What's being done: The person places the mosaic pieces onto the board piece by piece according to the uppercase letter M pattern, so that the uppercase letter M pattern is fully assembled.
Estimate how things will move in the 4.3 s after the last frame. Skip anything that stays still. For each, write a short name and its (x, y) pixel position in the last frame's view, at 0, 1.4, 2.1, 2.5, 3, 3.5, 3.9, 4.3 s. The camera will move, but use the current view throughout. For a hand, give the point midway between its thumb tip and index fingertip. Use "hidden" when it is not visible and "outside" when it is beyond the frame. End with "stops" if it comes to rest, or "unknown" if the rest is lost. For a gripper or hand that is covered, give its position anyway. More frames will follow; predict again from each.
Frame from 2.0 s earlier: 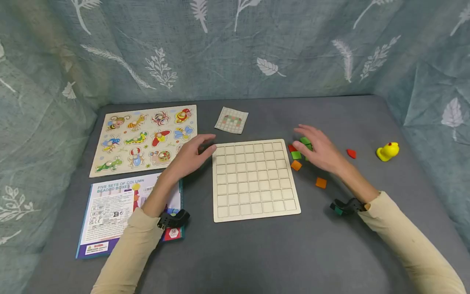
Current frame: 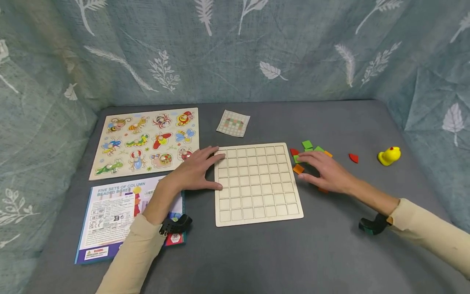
red quarter-circle mosaic tile: (295, 152) (296, 151) (298, 148) (277, 152) (252, 165) (247, 169) (236, 171) (233, 172)
right hand: (287, 169) (281, 154) (282, 151) (265, 158) (242, 167) (238, 171) (227, 172) (224, 174)

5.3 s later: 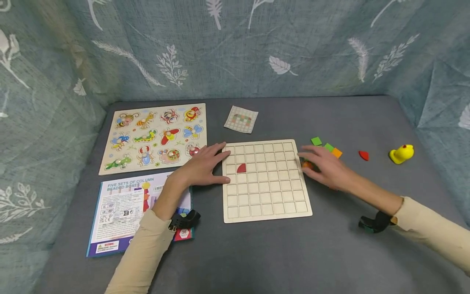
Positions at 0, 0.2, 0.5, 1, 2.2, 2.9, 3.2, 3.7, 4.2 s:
green square mosaic tile: (316, 141) (316, 141) (316, 141) (316, 141) (316, 141) (316, 141) (315, 140) (317, 135) (312, 133)
right hand: (288, 163) (301, 161) (307, 160) (312, 160) (311, 157) (303, 148) (304, 144) (305, 143) (300, 140)

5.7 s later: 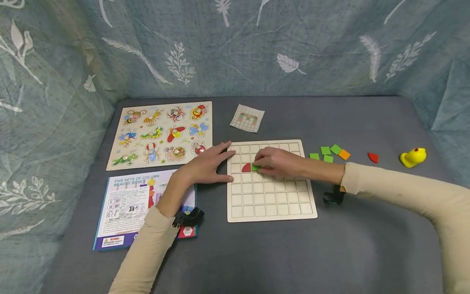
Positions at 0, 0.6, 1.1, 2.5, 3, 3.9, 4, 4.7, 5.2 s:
orange square mosaic tile: (344, 154) (344, 154) (344, 154) (344, 154) (344, 154) (344, 155) (344, 155) (346, 155) (327, 149)
right hand: (246, 170) (246, 170) (247, 171) (327, 157) (327, 157) (328, 155) (328, 155) (332, 155) (315, 152)

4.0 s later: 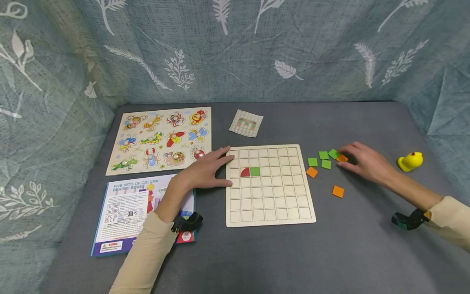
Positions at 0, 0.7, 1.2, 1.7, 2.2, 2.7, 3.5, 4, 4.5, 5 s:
orange square mosaic tile: (342, 158) (344, 158) (325, 152) (277, 169) (268, 171) stops
right hand: (326, 159) (330, 159) (313, 156) (267, 171) (258, 172) (255, 170) (255, 173) stops

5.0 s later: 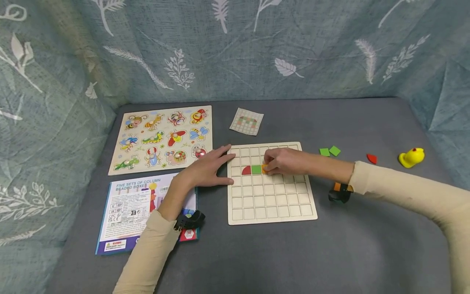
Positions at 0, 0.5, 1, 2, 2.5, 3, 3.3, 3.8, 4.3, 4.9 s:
green square mosaic tile: (335, 150) (335, 150) (335, 150) (335, 150) (335, 150) (335, 150) (335, 150) (335, 150) (337, 145) (299, 157)
right hand: (257, 172) (257, 173) (257, 174) (258, 170) (310, 147) (317, 150) (318, 150) (319, 150) (322, 146) (288, 158)

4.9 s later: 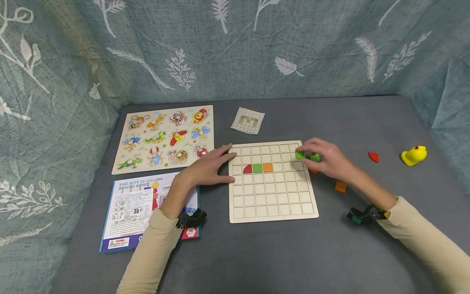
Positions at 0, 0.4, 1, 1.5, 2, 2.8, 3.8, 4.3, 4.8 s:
green square mosaic tile: (300, 155) (281, 165) (278, 168) stops
right hand: (289, 157) (270, 166) (267, 168) stops

